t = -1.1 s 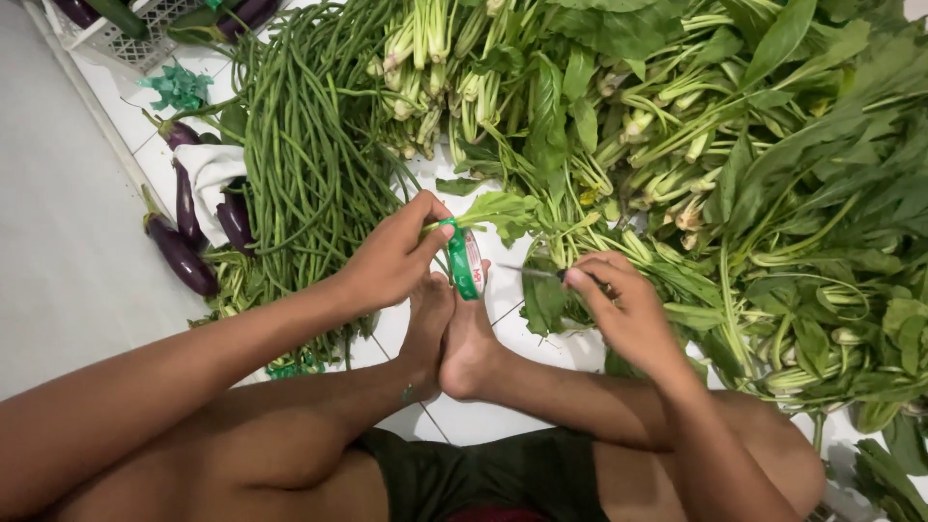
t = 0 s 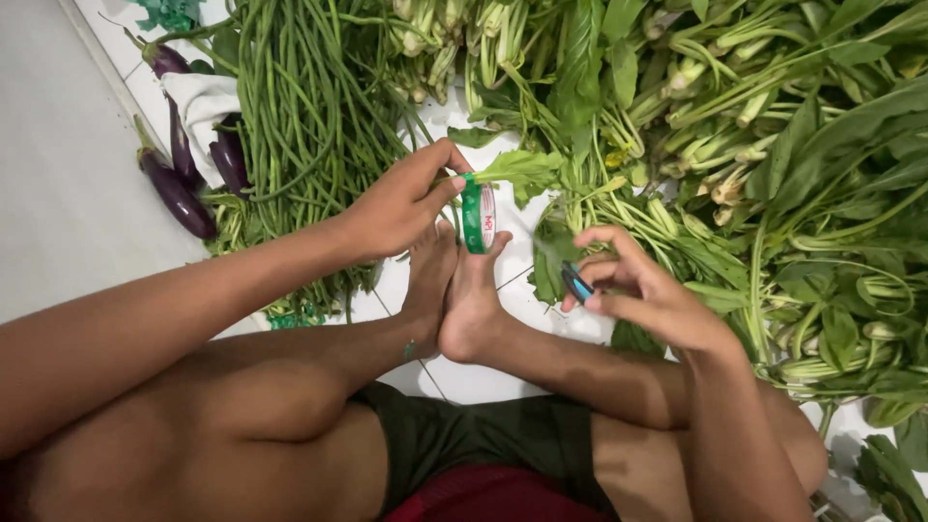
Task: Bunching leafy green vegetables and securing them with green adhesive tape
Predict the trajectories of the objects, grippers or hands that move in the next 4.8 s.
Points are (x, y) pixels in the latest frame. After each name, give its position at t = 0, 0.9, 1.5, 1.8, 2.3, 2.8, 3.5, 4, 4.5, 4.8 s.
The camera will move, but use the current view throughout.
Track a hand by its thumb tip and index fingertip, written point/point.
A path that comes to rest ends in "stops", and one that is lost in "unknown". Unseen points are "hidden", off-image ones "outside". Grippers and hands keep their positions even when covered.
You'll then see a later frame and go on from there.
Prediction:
small bunch of leafy greens: (503, 173) (533, 216) (536, 231) (536, 232) (512, 217) (514, 184) (535, 207) (541, 201) (573, 217) (760, 277)
roll of green tape: (478, 219) (489, 249) (489, 259) (491, 260) (510, 256) (553, 278) stops
black and blue scissors: (571, 278) (572, 268) (564, 273) (564, 275) (569, 275) (556, 265) (569, 265) (550, 286) (533, 305) (533, 305)
left hand: (459, 176)/(464, 179) (494, 210)/(493, 213) (499, 227)/(493, 225) (497, 224)/(489, 227) (486, 227)/(476, 217) (473, 195)/(475, 220) (492, 258)/(496, 239) (498, 259)/(493, 237) (519, 269)/(513, 247) (656, 311)/(677, 283)
right hand: (590, 301)/(576, 250) (588, 296)/(580, 244) (576, 298)/(576, 258) (574, 297)/(574, 262) (580, 296)/(583, 263) (570, 283)/(572, 269) (586, 262)/(586, 267) (561, 271)/(550, 246) (539, 254)/(543, 228) (667, 296)/(712, 267)

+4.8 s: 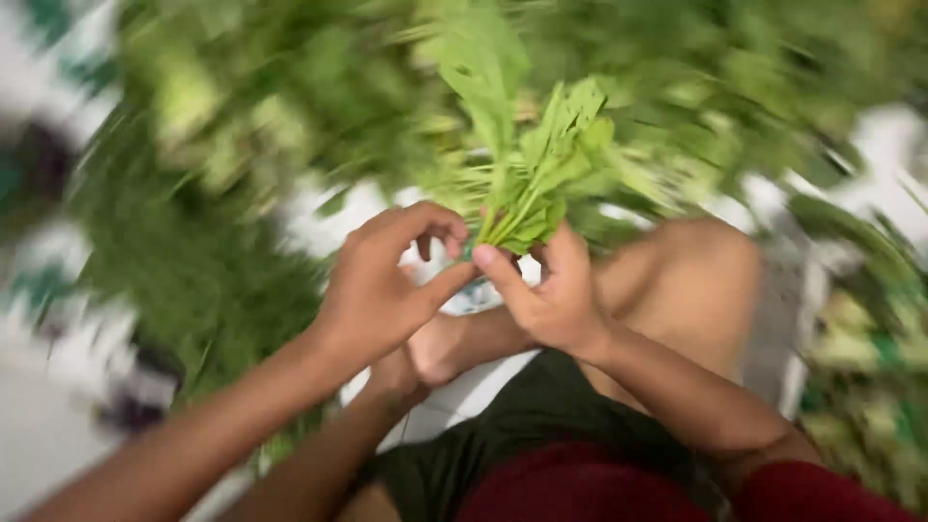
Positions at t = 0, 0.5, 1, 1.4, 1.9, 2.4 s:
small bunch of leafy greens: (522, 196) outside outside hidden hidden hidden
left hand: (477, 276)/(468, 247) (925, 429)/outside outside outside (610, 232)/(602, 209) (501, 75)/(466, 49)
right hand: (481, 256)/(492, 212) outside outside outside (628, 172)/(633, 149) (501, 127)/(495, 133)

